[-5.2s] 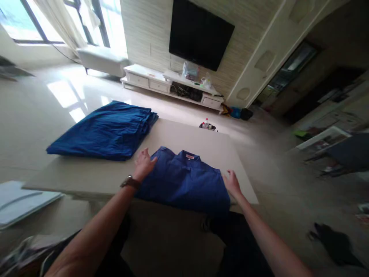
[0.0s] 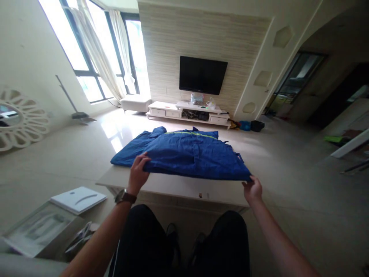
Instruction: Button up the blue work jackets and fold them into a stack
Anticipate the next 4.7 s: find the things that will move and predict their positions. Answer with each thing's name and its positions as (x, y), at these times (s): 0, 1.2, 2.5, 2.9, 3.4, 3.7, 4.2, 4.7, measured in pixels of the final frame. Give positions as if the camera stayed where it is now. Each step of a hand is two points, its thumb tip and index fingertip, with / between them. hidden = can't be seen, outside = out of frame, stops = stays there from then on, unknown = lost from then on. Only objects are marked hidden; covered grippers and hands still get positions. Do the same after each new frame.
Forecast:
blue work jacket with yellow stripes: (193, 155) (192, 174) (189, 183) stops
left hand: (148, 167)/(152, 161) (166, 231)/(168, 232) (189, 209)/(189, 208) (189, 212)/(186, 214) (192, 214)/(185, 220) (191, 213)/(186, 216) (190, 217)/(183, 216) (183, 216)/(179, 215)
right hand: (250, 177)/(250, 176) (194, 209)/(191, 204) (190, 216)/(190, 208) (192, 208)/(191, 212) (192, 208)/(192, 214) (191, 210)/(193, 216) (192, 208)/(192, 213) (197, 208)/(197, 216)

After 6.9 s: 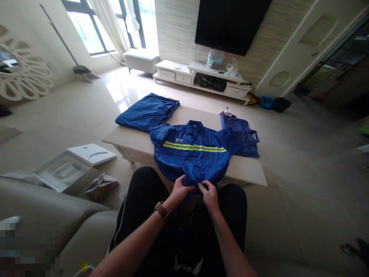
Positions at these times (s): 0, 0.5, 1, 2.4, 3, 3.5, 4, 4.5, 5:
blue work jacket with yellow stripes: (193, 158) (193, 158) (193, 158) (193, 155) (193, 146) (195, 144) (195, 145) stops
left hand: (195, 188)/(192, 178) (195, 185)/(191, 177) (196, 185)/(190, 177) (193, 158)/(195, 157) (201, 143)/(200, 145) (203, 139)/(203, 143) (201, 152)/(196, 156) (196, 152)/(192, 151) (195, 148)/(195, 150)
right hand: (199, 183)/(199, 186) (202, 185)/(200, 185) (202, 186)/(200, 188) (221, 168)/(221, 167) (204, 144)/(203, 146) (205, 141)/(203, 143) (210, 143)/(210, 145) (214, 137)/(212, 140) (203, 144)/(204, 145)

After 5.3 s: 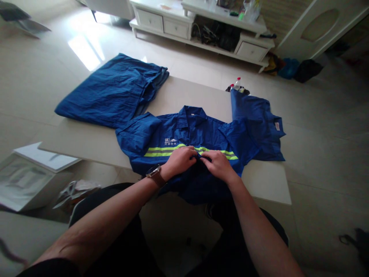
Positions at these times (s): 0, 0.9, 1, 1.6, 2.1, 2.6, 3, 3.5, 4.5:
blue work jacket with yellow stripes: (189, 155) (188, 157) (187, 157) (190, 157) (192, 159) (191, 159) (192, 159) (193, 161) (192, 164)
left hand: (193, 158)/(196, 160) (191, 169)/(187, 171) (194, 161)/(186, 164) (189, 153)/(192, 151) (191, 152)/(197, 152) (190, 152)/(195, 151) (191, 151)/(197, 152) (193, 158)/(200, 157) (191, 147)/(193, 148)
right hand: (201, 158)/(198, 158) (208, 154)/(211, 157) (210, 154)/(213, 158) (210, 150)/(208, 145) (204, 150)/(201, 150) (202, 151)/(197, 150) (206, 150)/(201, 150) (204, 149)/(204, 151) (197, 148)/(198, 143)

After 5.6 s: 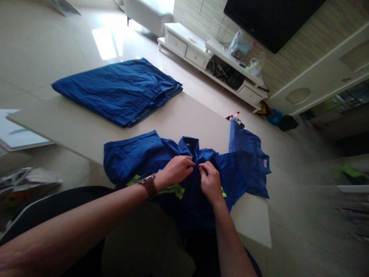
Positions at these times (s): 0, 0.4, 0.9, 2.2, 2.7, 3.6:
blue work jacket with yellow stripes: (186, 185) (187, 186) (185, 186) (182, 180) (179, 206) (199, 152)
left hand: (191, 167)/(192, 174) (191, 166)/(193, 170) (189, 168)/(189, 174) (160, 157)/(164, 156) (128, 166)/(133, 160) (191, 50)/(176, 62)
right hand: (201, 167)/(197, 170) (197, 168)/(195, 168) (199, 169)/(195, 168) (211, 165)/(212, 154) (259, 202)/(251, 191) (306, 120)/(300, 121)

